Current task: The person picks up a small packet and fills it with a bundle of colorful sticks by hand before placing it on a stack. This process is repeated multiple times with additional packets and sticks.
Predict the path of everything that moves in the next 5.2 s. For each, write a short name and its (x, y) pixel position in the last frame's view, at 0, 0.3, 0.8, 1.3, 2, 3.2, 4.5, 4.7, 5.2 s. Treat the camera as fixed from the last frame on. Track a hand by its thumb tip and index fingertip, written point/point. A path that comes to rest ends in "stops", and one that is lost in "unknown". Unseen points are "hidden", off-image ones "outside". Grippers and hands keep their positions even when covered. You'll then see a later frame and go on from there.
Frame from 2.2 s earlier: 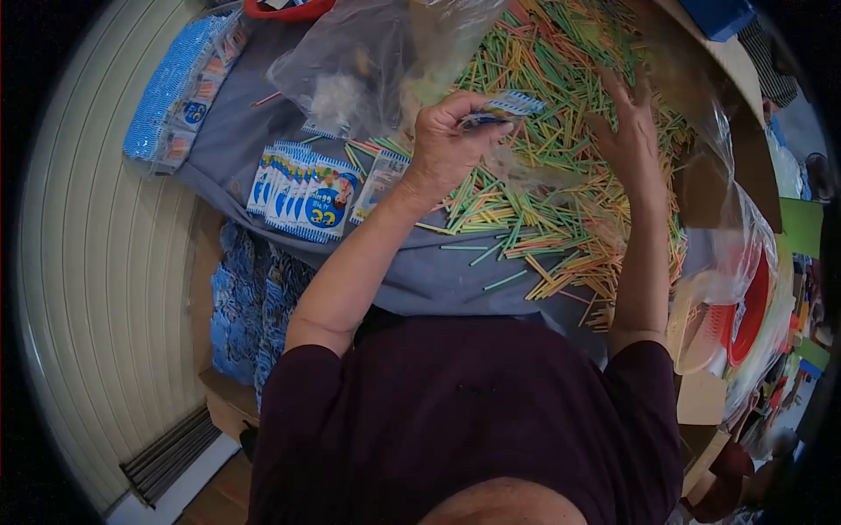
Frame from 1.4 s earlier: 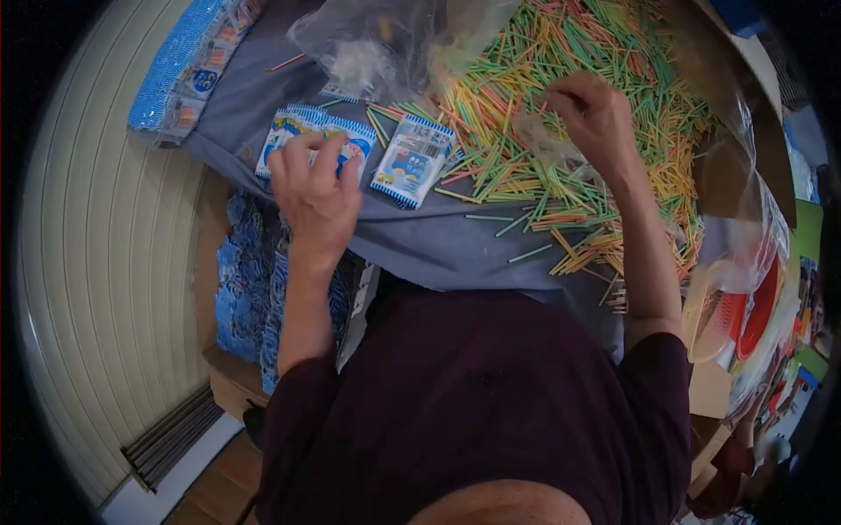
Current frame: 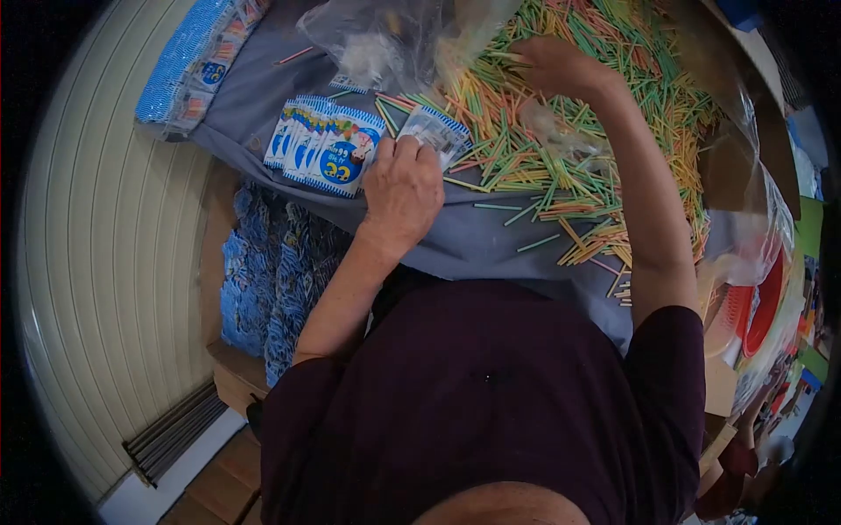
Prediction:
blue and white candy packet: (431, 139) (431, 141) (469, 123) (584, 83) (507, 156) (356, 156) stops
blue and white candy packet: hidden hidden hidden (440, 120) (440, 120) (437, 133) (526, 107) (598, 97) (623, 99)
bundle of yellow and orange sticks: hidden (561, 63) (613, 77) (644, 78) hidden hidden hidden hidden hidden
bundle of mostly green sticks: hidden hidden hidden hidden hidden hidden (667, 68) (683, 84) (697, 101)
left hand: (426, 164)/(423, 161) (426, 165)/(425, 168) (447, 135)/(448, 125) (572, 100)/(573, 90) (492, 151)/(503, 142) (431, 150)/(426, 149) (500, 124)/(497, 112) (569, 114)/(567, 101) (598, 110)/(598, 97)
right hand: (526, 73)/(522, 67) (541, 81)/(546, 87) (605, 46)/(555, 57) (628, 57)/(565, 53) (530, 165)/(513, 123) (552, 37)/(580, 35) (633, 29)/(576, 34) (692, 54)/(622, 41) (723, 89)/(641, 47)

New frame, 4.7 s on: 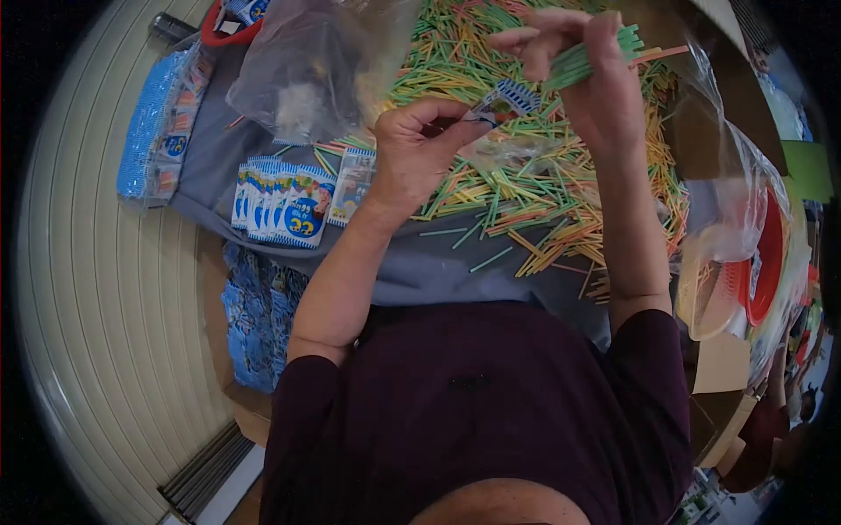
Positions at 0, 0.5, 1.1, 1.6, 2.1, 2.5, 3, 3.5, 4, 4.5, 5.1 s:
blue and white candy packet: (499, 105) (530, 98) (516, 96) (498, 96) (502, 89) (501, 48) (437, 103) (310, 211) (310, 214) stops
blue and white candy packet: (353, 186) (353, 186) (353, 186) (353, 186) (353, 186) (353, 186) (353, 186) (353, 186) (353, 186) (366, 177) (369, 180)
bundle of mostly green sticks: (591, 59) (618, 73) (605, 62) (560, 70) (553, 72) (527, 18) hidden hidden hidden hidden hidden
left hand: (481, 128)/(477, 114) (515, 113)/(515, 98) (489, 114)/(488, 106) (471, 113)/(468, 98) (477, 107)/(476, 87) (487, 62)/(488, 47) (422, 123)/(409, 105) (299, 214)/(286, 208) (310, 215)/(289, 191) (386, 198)/(376, 188) (361, 191)/(356, 191)
right hand: (591, 18)/(509, 33) (646, 47)/(541, 30) (635, 31)/(553, 23) (580, 42)/(494, 43) (517, 52)/(486, 54) outside (558, 74)/(554, 30) (478, 125)/(460, 106) (564, 85)/(538, 57) (555, 76)/(521, 59) (516, 85)/(523, 68)

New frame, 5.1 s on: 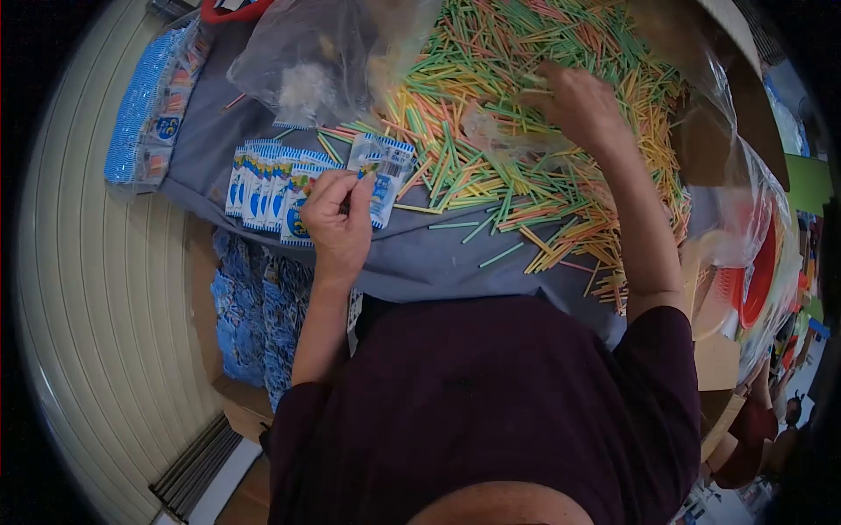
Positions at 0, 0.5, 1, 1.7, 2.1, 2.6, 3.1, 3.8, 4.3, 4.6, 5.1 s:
blue and white candy packet: (378, 168) (370, 169) (392, 168) (390, 173) (454, 141) (515, 95) (542, 91) (536, 85) (525, 70) (547, 72) (522, 45)
bundle of green and yellow sticks: hidden (554, 62) (579, 57) (550, 86) (578, 75) (609, 57) (650, 62) (591, 53) (600, 53) (602, 43) hidden
left hand: (372, 179)/(366, 179) (365, 188)/(363, 177) (370, 192)/(372, 183) (368, 194)/(365, 188) (433, 167)/(422, 159) (492, 119)/(485, 110) (524, 116)/(513, 104) (521, 107)/(513, 95) (513, 90)/(514, 79) (527, 97)/(524, 87) (502, 46)/(513, 35)
right hand: (536, 81)/(543, 64) (552, 66)/(548, 52) (568, 30)/(548, 37) (551, 99)/(550, 81) (577, 52)/(565, 61) (583, 46)/(559, 59) (599, 26)/(564, 38) (590, 12)/(513, 45) (613, 23)/(514, 32) (575, 8)/(514, 55) outside

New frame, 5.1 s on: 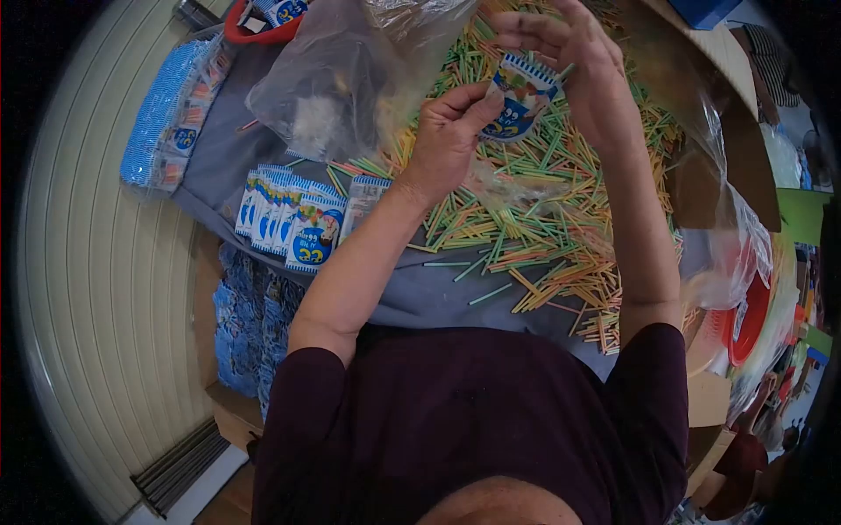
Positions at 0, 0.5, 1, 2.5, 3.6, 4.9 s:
blue and white candy packet: (518, 98) (498, 153) (313, 238) (302, 226) stops
blue and white candy packet: (363, 205) (363, 205) (363, 205) (381, 201) (387, 207) (506, 156)
bundle of mostly green sticks: hidden hidden hidden hidden (554, 95) (531, 136)
left hand: (500, 99)/(511, 88) (487, 145)/(493, 138) (319, 243)/(310, 230) (390, 215)/(393, 208) (369, 225)/(372, 216) (501, 171)/(499, 156)
right hand: (563, 37)/(503, 21) (514, 151)/(506, 119) (405, 251)/(387, 237) (545, 126)/(551, 111) (533, 104)/(546, 84) (508, 130)/(470, 108)

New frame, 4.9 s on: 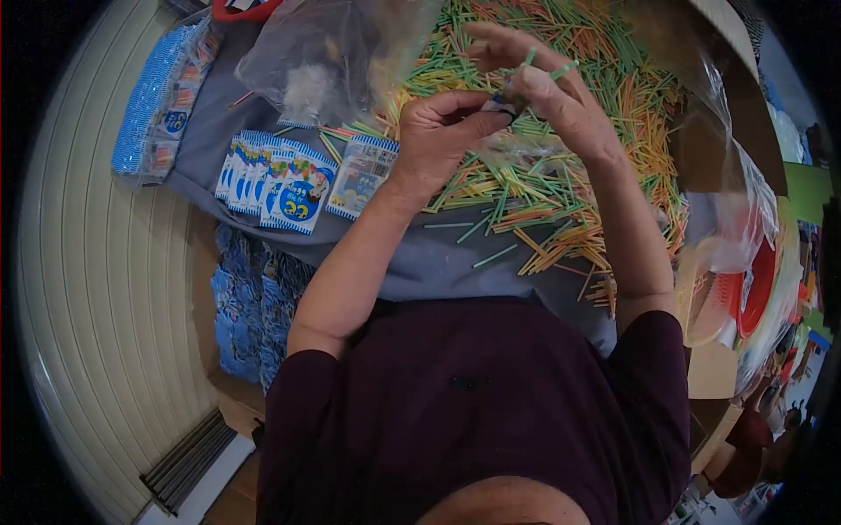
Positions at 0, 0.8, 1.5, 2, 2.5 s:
blue and white candy packet: (506, 105) (372, 202) (342, 224) (301, 186) (300, 204)
left hand: (502, 121)/(499, 106) (358, 186)/(368, 177) (337, 225)/(332, 208) (303, 197)/(294, 165) (390, 195)/(379, 184)
right hand: (508, 69)/(466, 55) (380, 157)/(345, 148) (371, 218)/(363, 203) (487, 88)/(485, 63) (482, 83)/(477, 65)

